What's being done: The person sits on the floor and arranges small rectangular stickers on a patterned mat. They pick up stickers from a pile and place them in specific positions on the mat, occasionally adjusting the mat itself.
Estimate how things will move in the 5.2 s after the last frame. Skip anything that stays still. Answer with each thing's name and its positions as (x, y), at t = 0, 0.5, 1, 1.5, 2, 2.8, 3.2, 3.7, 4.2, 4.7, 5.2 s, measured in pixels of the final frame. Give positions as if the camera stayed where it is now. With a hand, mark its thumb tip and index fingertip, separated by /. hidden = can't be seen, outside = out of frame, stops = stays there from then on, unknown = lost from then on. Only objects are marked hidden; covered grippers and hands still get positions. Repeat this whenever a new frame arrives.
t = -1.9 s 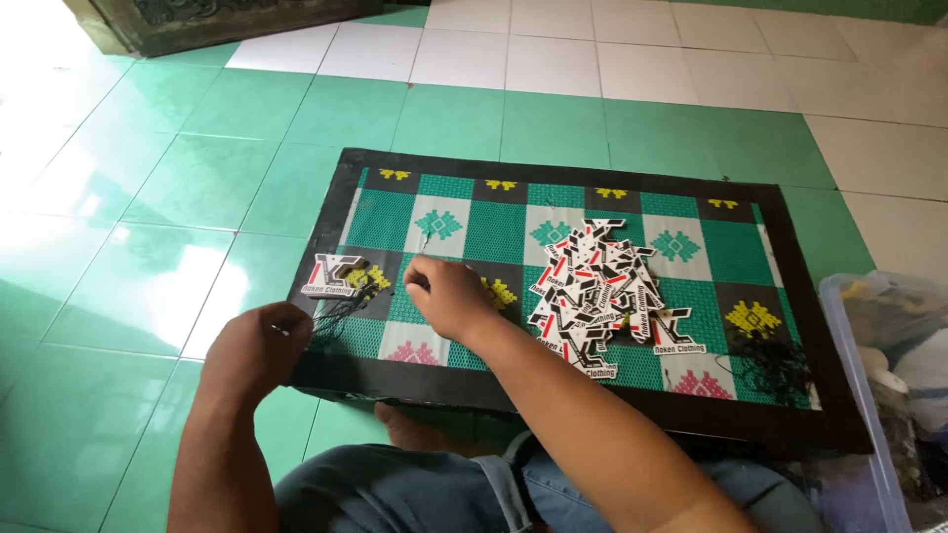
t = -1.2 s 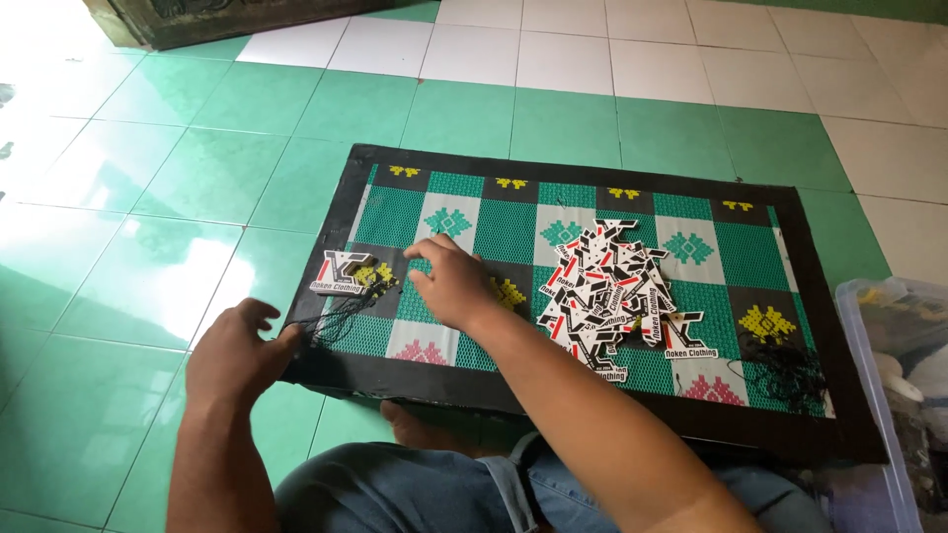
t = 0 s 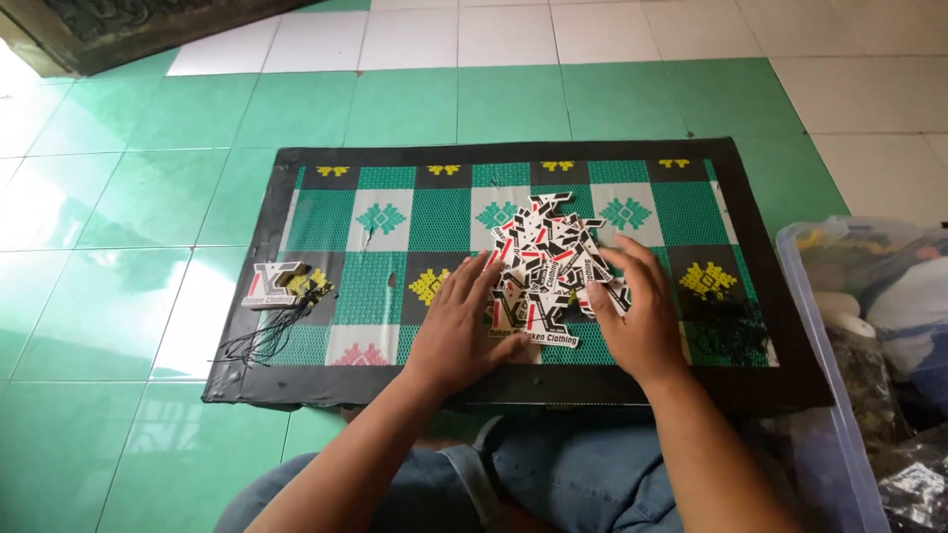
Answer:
pile of logo stickers: (548, 269) (547, 262) (543, 265) (545, 265) (544, 267) (547, 258) (554, 237) (557, 238) (561, 234) (557, 240) (557, 240)
white logo sticker: hidden hidden hidden hidden hidden hidden hidden hidden hidden (556, 295) (534, 311)
left hand: (531, 342)/(502, 262) (494, 328)/(500, 282) (495, 331)/(502, 284) (515, 349)/(537, 314) (521, 346)/(527, 293) (566, 306)/(518, 226) (567, 271)/(537, 211) (545, 266)/(520, 229) (558, 267)/(540, 230) (538, 306)/(533, 282) (515, 312)/(515, 311)
right hand: (592, 282)/(600, 254) (543, 324)/(549, 322) (591, 338)/(587, 331) (600, 383)/(594, 367) (692, 321)/(691, 322) (540, 235)/(558, 207) (560, 253)/(572, 220) (567, 249)/(594, 226) (576, 232)/(601, 235) (539, 279)/(555, 292) (538, 309)/(536, 298)

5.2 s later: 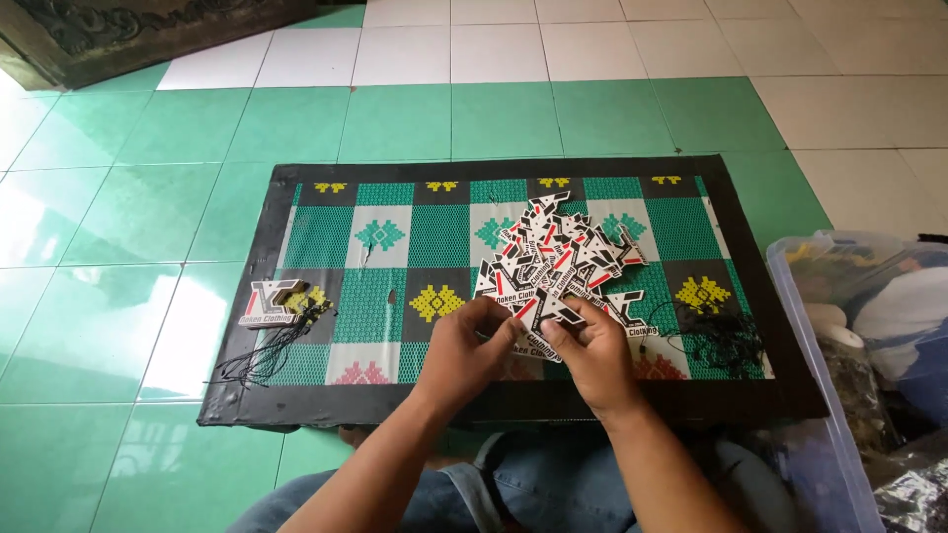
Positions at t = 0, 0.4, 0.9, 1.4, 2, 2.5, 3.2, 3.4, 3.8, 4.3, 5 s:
white logo sticker: (539, 323) (528, 308) (441, 317) (433, 323) (429, 319) hidden hidden hidden hidden hidden hidden
white logo sticker: hidden (524, 339) (542, 324) (541, 324) (522, 322) (428, 312) hidden hidden hidden hidden hidden
white logo sticker: hidden hidden hidden hidden hidden (521, 280) (521, 281) (520, 283) (496, 309) (420, 311) (435, 316)
left hand: (519, 324)/(518, 322) (509, 315)/(501, 314) (430, 317)/(424, 326) (420, 340)/(410, 348) (514, 343)/(510, 344) (418, 321)/(407, 332) (462, 318)/(448, 313) (467, 316)/(460, 311) (484, 319)/(478, 315) (406, 312)/(401, 317) (428, 311)/(418, 310)
right hand: (541, 321)/(539, 309) (529, 334)/(531, 308) (549, 323)/(551, 314) (547, 322)/(549, 315) (536, 331)/(540, 318) (530, 317)/(528, 304) (521, 304)/(525, 261) (521, 298)/(520, 261) (508, 311)/(502, 286) (521, 294)/(519, 267) (509, 302)/(512, 274)

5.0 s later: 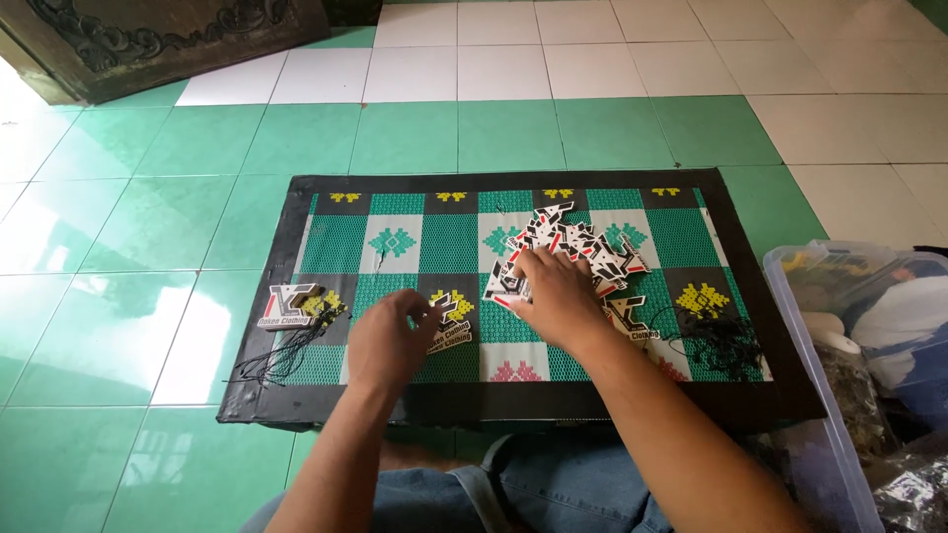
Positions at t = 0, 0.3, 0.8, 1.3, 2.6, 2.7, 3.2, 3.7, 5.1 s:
white logo sticker: (508, 284) (494, 292) (432, 315) (437, 320) hidden hidden hidden hidden hidden
white logo sticker: hidden hidden hidden hidden (484, 310) (455, 303) (436, 320) stops
left hand: (438, 314)/(428, 314) (482, 311)/(473, 305) (416, 317)/(414, 322) (419, 323)/(407, 333) (472, 321)/(477, 317) (446, 311)/(447, 309) (417, 325)/(418, 327) (413, 329)/(407, 329) (513, 361)/(508, 349)
right hand: (515, 306)/(517, 280) (502, 308)/(507, 304) (528, 307)/(538, 272) (525, 306)/(537, 287) (528, 328)/(539, 303) (528, 327)/(537, 305) (527, 327)/(529, 314) (529, 327)/(528, 319) (601, 251)/(596, 241)

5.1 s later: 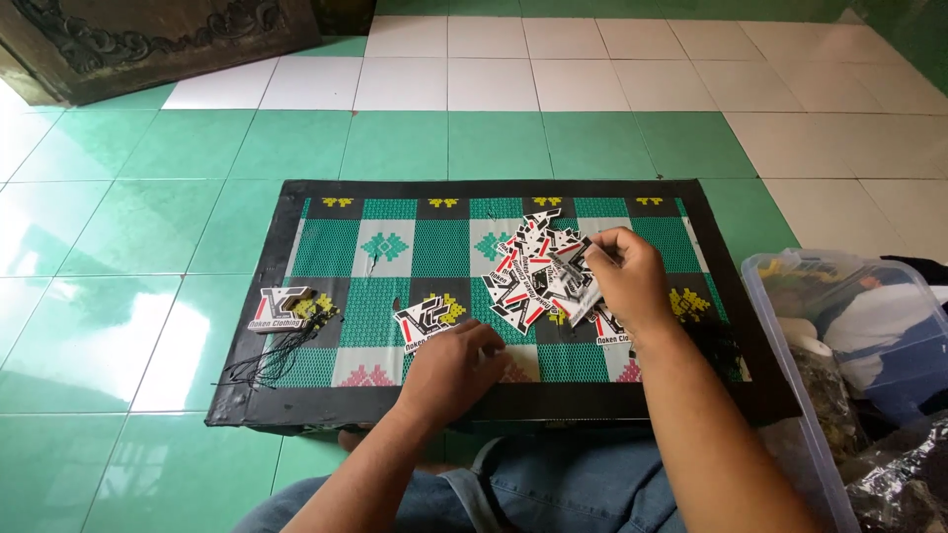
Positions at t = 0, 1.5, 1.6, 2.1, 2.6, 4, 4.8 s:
white logo sticker: (578, 264) (427, 317) (433, 319) (421, 317) hidden hidden hidden
white logo sticker: hidden hidden hidden (546, 314) (456, 309) (434, 328) hidden
white logo sticker: hidden hidden hidden hidden (511, 291) (509, 297) (479, 308)
left hand: (505, 362)/(500, 350) (434, 322)/(418, 313) (447, 322)/(431, 312) (492, 337)/(485, 323) (437, 301)/(439, 296) (446, 355)/(432, 304) (465, 310)/(462, 304)
right hand: (590, 255)/(585, 246) (516, 331)/(533, 286) (521, 330)/(532, 280) (562, 304)/(562, 276) (483, 353)/(482, 322) (508, 321)/(523, 281) (482, 327)/(483, 321)

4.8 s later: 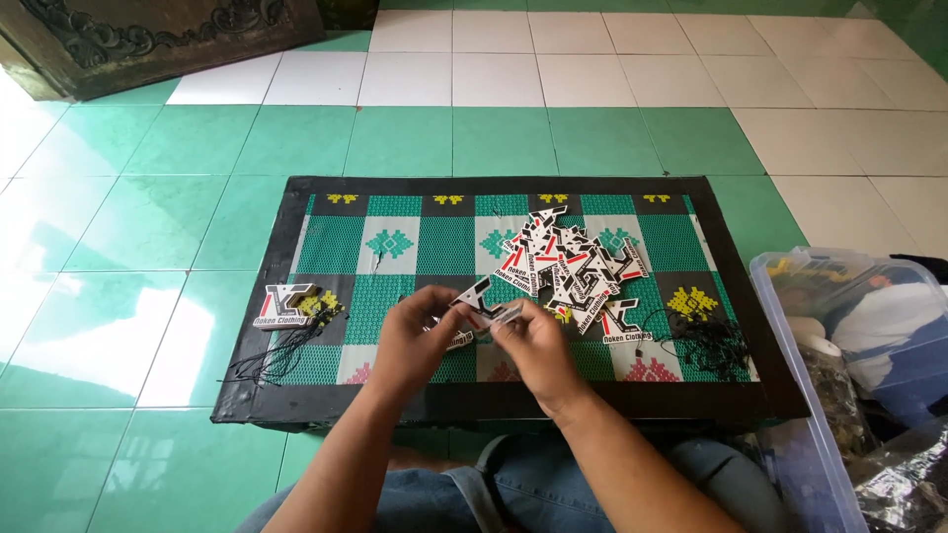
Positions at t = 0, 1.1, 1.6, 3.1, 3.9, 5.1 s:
white logo sticker: (486, 306) (438, 329) (443, 331) hidden hidden hidden
white logo sticker: hidden hidden hidden (481, 319) (448, 333) (446, 347)
left hand: (472, 308)/(469, 302) (418, 321)/(415, 312) (448, 362)/(436, 307) (468, 322)/(464, 300) (425, 337)/(420, 341) (429, 321)/(429, 318)
right hand: (489, 326)/(490, 319) (505, 349)/(503, 343) (508, 345)/(504, 341) (500, 337)/(507, 330) (576, 298)/(603, 263) (471, 323)/(465, 303)

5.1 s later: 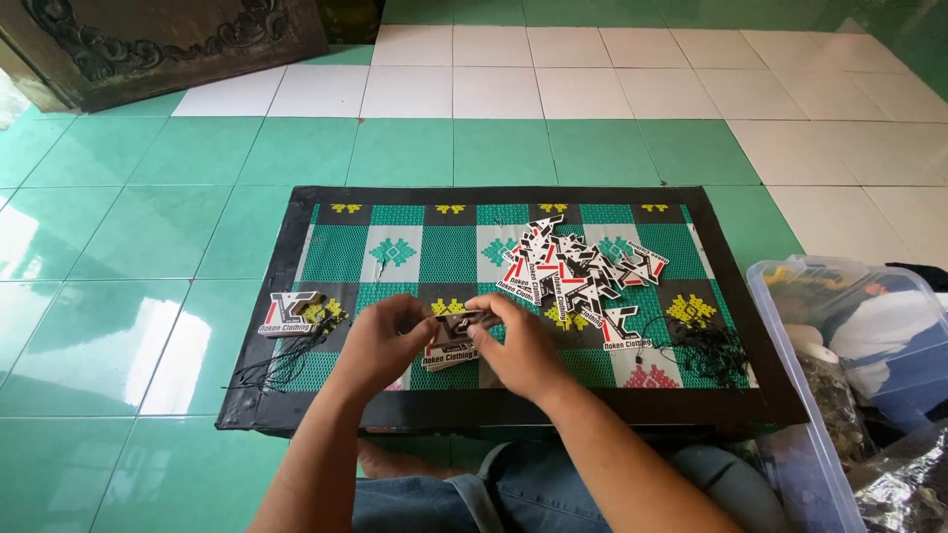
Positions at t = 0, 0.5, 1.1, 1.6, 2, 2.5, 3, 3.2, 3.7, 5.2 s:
white logo sticker: (461, 326) (453, 339) (448, 340) (454, 338) (446, 342) (446, 340) (457, 346) stops
white logo sticker: hidden hidden hidden hidden hidden (646, 264) (646, 264) (648, 263) (660, 254) (497, 330)
left hand: (432, 326)/(432, 323) (425, 329)/(425, 327) (421, 326)/(422, 326) (420, 330)/(423, 325) (438, 378)/(426, 317) (446, 373)/(437, 321) (453, 373)/(437, 328) (454, 375)/(438, 329) (453, 375)/(438, 326) (478, 324)/(478, 320)
right hand: (473, 329)/(467, 309) (442, 379)/(459, 309) (460, 379)/(474, 318) (465, 368)/(461, 309) (457, 369)/(447, 317) (461, 355)/(454, 314) (648, 273)/(661, 246) (642, 275)/(660, 247) (653, 258)/(660, 249) (505, 351)/(503, 342)

